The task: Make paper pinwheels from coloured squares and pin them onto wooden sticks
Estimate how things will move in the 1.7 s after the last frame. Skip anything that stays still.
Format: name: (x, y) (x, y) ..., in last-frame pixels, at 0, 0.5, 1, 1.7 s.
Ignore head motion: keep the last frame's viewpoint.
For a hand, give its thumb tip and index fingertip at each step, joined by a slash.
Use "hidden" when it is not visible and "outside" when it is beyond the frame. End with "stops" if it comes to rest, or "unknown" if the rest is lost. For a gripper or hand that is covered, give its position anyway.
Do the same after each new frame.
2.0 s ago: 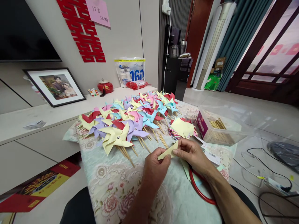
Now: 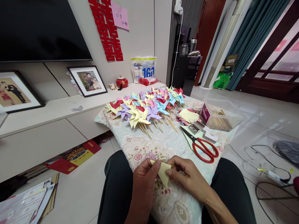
folded pale yellow paper square: (163, 172) (164, 170) (162, 163) (154, 160)
left hand: (162, 161)/(160, 169) (164, 165)/(162, 170) (165, 166)/(162, 170) (158, 163)/(154, 167)
right hand: (166, 169)/(172, 176) (166, 168)/(169, 175) (165, 170)/(169, 179) (208, 157)/(205, 151)

